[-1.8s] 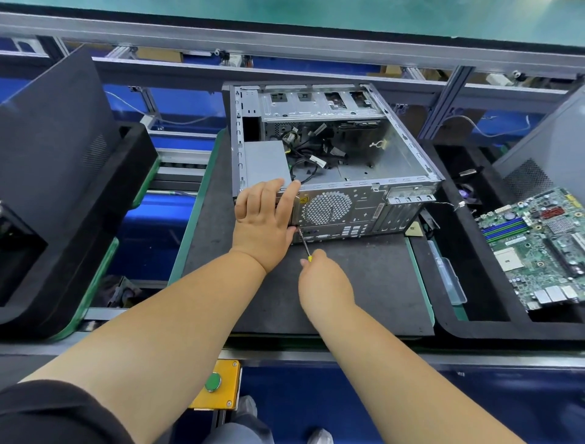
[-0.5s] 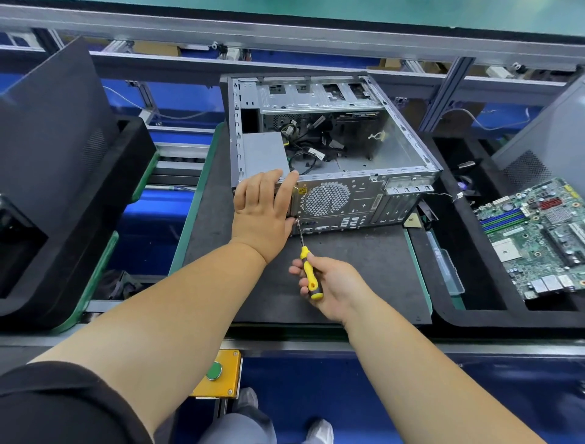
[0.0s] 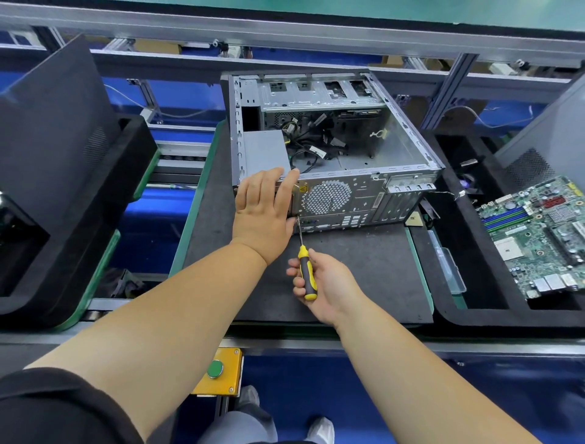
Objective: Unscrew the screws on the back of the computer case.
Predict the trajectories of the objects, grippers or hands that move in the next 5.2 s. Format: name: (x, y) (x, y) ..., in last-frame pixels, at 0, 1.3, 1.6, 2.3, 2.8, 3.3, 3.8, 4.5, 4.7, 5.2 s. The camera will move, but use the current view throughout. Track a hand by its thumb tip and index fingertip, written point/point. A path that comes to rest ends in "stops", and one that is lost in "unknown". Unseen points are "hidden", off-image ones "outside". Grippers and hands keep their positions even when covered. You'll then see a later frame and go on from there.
yellow and black screwdriver: (304, 259) (307, 261) (306, 262) (309, 260) (313, 260) (327, 260) (338, 261) (331, 258) (316, 259) (324, 261)
left hand: (289, 218)/(288, 171) (295, 219)/(304, 219) (294, 221)/(304, 219) (297, 217)/(306, 218) (296, 217)/(306, 218) (294, 219)/(309, 218) (298, 221)/(308, 216) (294, 229)/(312, 223) (292, 226)/(306, 223) (297, 218)/(302, 219)
right hand: (305, 252)/(287, 264) (299, 259)/(300, 263) (308, 261)/(296, 264) (301, 260)/(303, 264) (307, 261)/(309, 265) (329, 263)/(320, 262) (340, 265)/(331, 264) (335, 261)/(324, 265) (321, 258)/(309, 267) (328, 262)/(315, 270)

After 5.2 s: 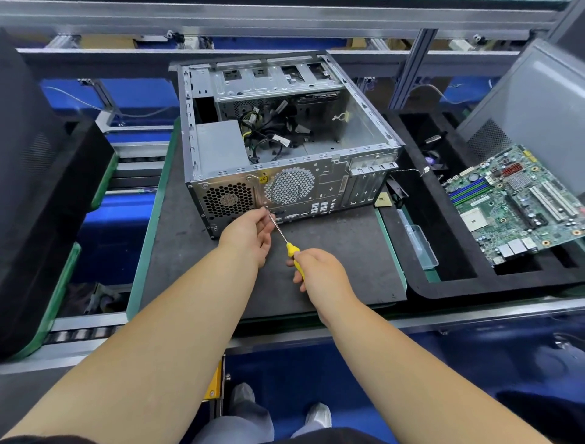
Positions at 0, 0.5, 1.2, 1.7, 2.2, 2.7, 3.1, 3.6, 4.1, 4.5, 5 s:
yellow and black screwdriver: (293, 251) (305, 252) (303, 253) (308, 255) (308, 255) (307, 251) (301, 246) (327, 225) (408, 220) (448, 201) (390, 185)
small screw: (266, 210) (264, 208) (266, 208) (265, 207) (266, 206) (264, 210) (265, 208) (302, 221) (380, 222) hidden hidden
left hand: (264, 210)/(269, 211) (264, 213)/(272, 211) (266, 211)/(271, 213) (264, 213)/(272, 209) (266, 216)/(272, 207) (262, 212)/(272, 213) (264, 211)/(271, 211) (301, 220)/(308, 228) (378, 219)/(383, 232) (393, 199)/(401, 211) (342, 154)/(352, 157)
right hand: (298, 252)/(285, 261) (309, 257)/(294, 262) (308, 259)/(294, 266) (312, 261)/(298, 266) (313, 259)/(299, 265) (312, 256)/(298, 262) (306, 251)/(291, 257) (315, 233)/(313, 237) (386, 223)/(385, 226) (432, 205)/(427, 213) (373, 194)/(373, 201)

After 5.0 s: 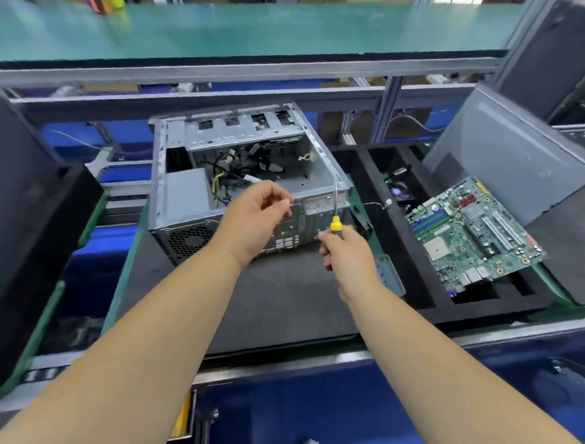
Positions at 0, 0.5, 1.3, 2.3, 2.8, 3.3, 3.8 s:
yellow and black screwdriver: (336, 224) (230, 261) (220, 262) (216, 268) (221, 257) (223, 266) (215, 269)
left hand: (285, 202)/(291, 204) (186, 236)/(190, 205) (200, 232)/(214, 201) (215, 224)/(221, 205) (215, 224)/(220, 208) (215, 223)/(220, 208) (189, 233)/(194, 241)
right hand: (322, 232)/(322, 240) (225, 266)/(220, 273) (220, 262)/(209, 272) (214, 253)/(197, 270) (214, 252)/(215, 274) (221, 253)/(202, 277) (216, 256)/(201, 273)

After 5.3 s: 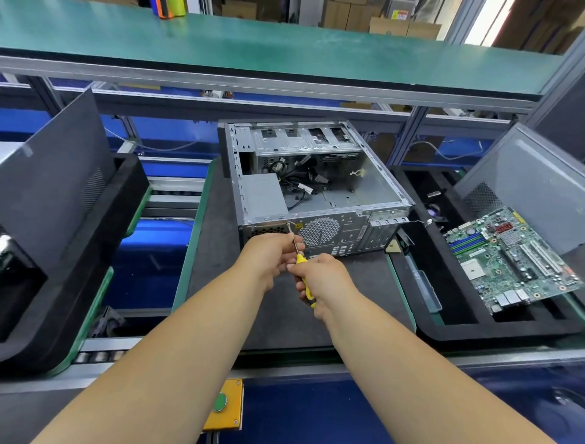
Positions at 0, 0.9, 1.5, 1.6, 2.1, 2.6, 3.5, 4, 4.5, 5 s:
left hand: (293, 234)/(302, 241) (270, 232)/(296, 232) (272, 226)/(298, 231) (272, 226)/(298, 231) (297, 229)/(299, 230) (291, 229)/(300, 230) (264, 212)/(295, 234) stops
right hand: (288, 266)/(299, 264) (290, 260)/(296, 266) (291, 255)/(287, 264) (291, 255)/(290, 264) (292, 262)/(308, 265) (304, 254)/(288, 264) (300, 256)/(288, 266) (295, 254)/(280, 270) (287, 259)/(290, 267) (292, 260)/(288, 267)

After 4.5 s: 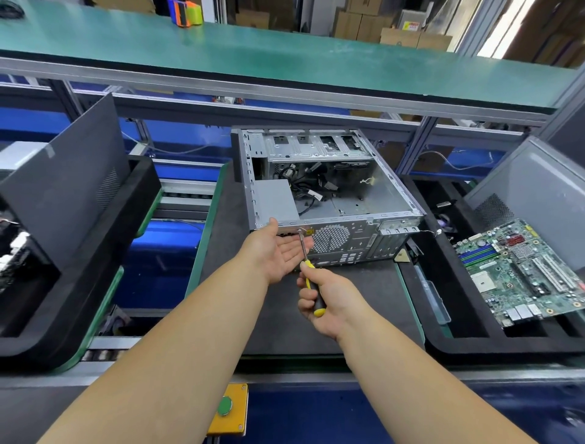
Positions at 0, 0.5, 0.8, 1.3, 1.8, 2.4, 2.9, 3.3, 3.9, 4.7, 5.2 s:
yellow and black screwdriver: (310, 273) (310, 274) (308, 274) (315, 273) (312, 272) (311, 276) (314, 276) (315, 275) (330, 274) (431, 261) (488, 258)
small screw: (301, 231) (301, 231) (301, 231) (301, 231) (301, 231) (301, 231) (301, 231) (299, 231) (302, 228) (401, 263) hidden
left hand: (274, 218)/(305, 241) (275, 219)/(305, 241) (275, 219)/(305, 241) (274, 219)/(308, 240) (274, 219)/(307, 239) (301, 235)/(308, 236) (302, 234)/(308, 235) (301, 233)/(309, 234) (302, 222)/(306, 232) (405, 257)/(405, 267) (449, 239)/(455, 251)
right hand: (298, 265)/(300, 273) (303, 266)/(299, 273) (304, 259)/(295, 277) (307, 262)/(303, 275) (309, 264)/(295, 274) (305, 270)/(303, 278) (303, 272)/(306, 276) (303, 270)/(309, 275) (329, 269)/(320, 276) (402, 266)/(402, 262) (468, 263)/(466, 261)

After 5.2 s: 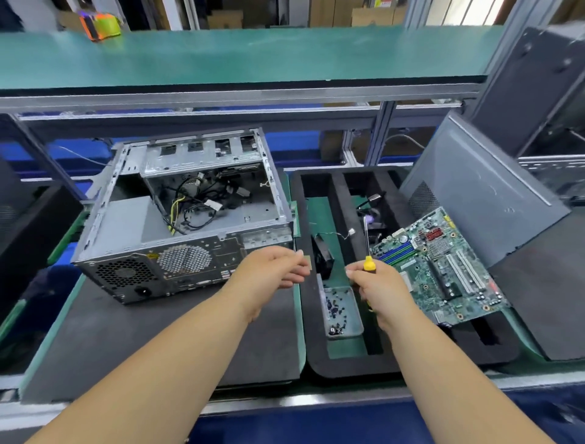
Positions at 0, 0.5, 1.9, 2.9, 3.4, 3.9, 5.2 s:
yellow and black screwdriver: (369, 264) (319, 229) (249, 273) (144, 379) (121, 397) (120, 395) (117, 383)
open metal computer case: (190, 212) (190, 212) (207, 243) (211, 251) stops
left hand: (300, 250)/(310, 263) (184, 236)/(189, 227) (140, 335)/(126, 276) (95, 356)/(111, 353) (103, 349)/(115, 344) (104, 349)/(113, 342) (115, 341)/(113, 352)
right hand: (349, 271)/(345, 269) (307, 238)/(295, 238) (237, 275)/(233, 264) (132, 389)/(128, 399) (111, 405)/(101, 413) (112, 400)/(99, 409) (115, 405)/(129, 384)

